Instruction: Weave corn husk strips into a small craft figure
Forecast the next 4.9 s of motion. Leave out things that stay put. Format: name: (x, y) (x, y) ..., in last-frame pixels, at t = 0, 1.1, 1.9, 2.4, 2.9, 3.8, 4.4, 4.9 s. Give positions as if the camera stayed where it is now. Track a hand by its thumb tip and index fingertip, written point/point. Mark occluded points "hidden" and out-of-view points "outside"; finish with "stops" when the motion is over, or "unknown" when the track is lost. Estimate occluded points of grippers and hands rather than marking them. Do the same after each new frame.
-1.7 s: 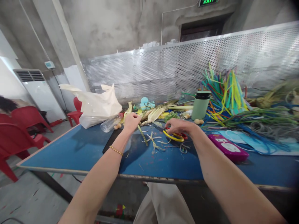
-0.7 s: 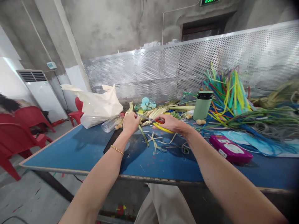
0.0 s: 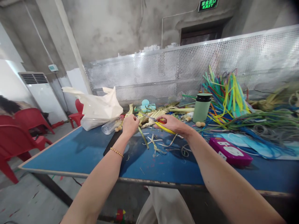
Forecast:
red and yellow handled scissors: (160, 124) (158, 124) (175, 134) (185, 132) stops
small woven corn husk figure with green stem: (140, 129) (141, 130) (141, 130) (146, 127) (150, 125) (152, 124) (152, 122) (149, 123)
left hand: (136, 120)/(136, 121) (139, 121)/(139, 122) (144, 121)/(142, 123) (151, 123)/(149, 125) (153, 123)/(152, 123) (154, 122)/(153, 124) (152, 121)/(152, 126) (151, 121)/(150, 125)
right hand: (154, 127)/(155, 123) (154, 127)/(155, 123) (174, 132)/(173, 129) (152, 123)/(150, 123) (153, 122)/(153, 123) (155, 122)/(155, 124) (154, 118)/(155, 122) (151, 122)/(151, 123)

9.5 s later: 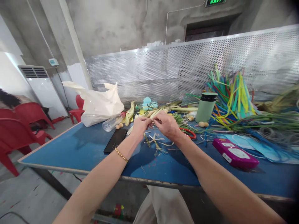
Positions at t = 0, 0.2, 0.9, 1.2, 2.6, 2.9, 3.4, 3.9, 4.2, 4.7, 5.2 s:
small woven corn husk figure with green stem: (152, 122) (151, 122) (153, 120) (153, 120) (152, 119) (152, 120) (152, 120) (153, 119) (152, 119) (150, 120) (144, 130)
left hand: (153, 122)/(153, 123) (152, 122)/(153, 122) (156, 120)/(155, 121) (154, 121)/(154, 122) (154, 119)/(153, 121) (153, 120)/(153, 121) (154, 120)/(153, 121) (155, 119)/(154, 121) (153, 120)/(153, 121) (151, 122)/(150, 122) (148, 118)/(147, 119)
right hand: (154, 120)/(153, 123) (153, 121)/(153, 123) (155, 118)/(155, 121) (155, 119)/(155, 121) (154, 117)/(155, 119) (154, 118)/(153, 119) (154, 119)/(153, 122) (154, 117)/(155, 119) (153, 118)/(154, 119) (154, 121)/(152, 123) (158, 138)/(156, 140)

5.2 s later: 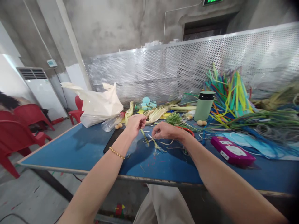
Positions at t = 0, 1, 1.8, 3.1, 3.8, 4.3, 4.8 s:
small woven corn husk figure with green stem: (143, 129) (148, 126) (148, 124) (149, 122) (150, 121) stops
pale knotted corn husk strip: (156, 144) (159, 124) (156, 122) (156, 121) (156, 121) hidden hidden
left hand: (147, 117)/(146, 119) (161, 125)/(160, 120) (158, 118)/(153, 120) (157, 118)/(154, 117) (157, 119)/(154, 119) stops
right hand: (157, 137)/(154, 139) (157, 115)/(157, 116) (155, 116)/(155, 118) (153, 116)/(155, 118) (156, 118)/(156, 120) stops

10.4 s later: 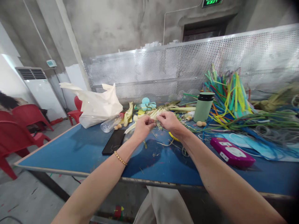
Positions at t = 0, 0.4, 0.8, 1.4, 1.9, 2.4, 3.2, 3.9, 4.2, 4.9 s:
small woven corn husk figure with green stem: (154, 122) (153, 123) (152, 123) (151, 122) (152, 122) (152, 122) (151, 122) (147, 126) stops
left hand: (158, 124)/(154, 123) (159, 124)/(154, 126) (157, 123)/(156, 123) (156, 122)/(153, 123) (156, 123)/(153, 124) (157, 123)/(155, 123) (156, 120)/(153, 120) (154, 121)/(151, 121) stops
right hand: (156, 117)/(161, 123) (156, 119)/(159, 123) (156, 120)/(159, 123) (156, 115)/(157, 118) (155, 118)/(156, 119) (154, 119)/(157, 123) (151, 116)/(156, 120) (169, 117)/(167, 118) (173, 124)/(170, 123) (175, 105)/(173, 105)

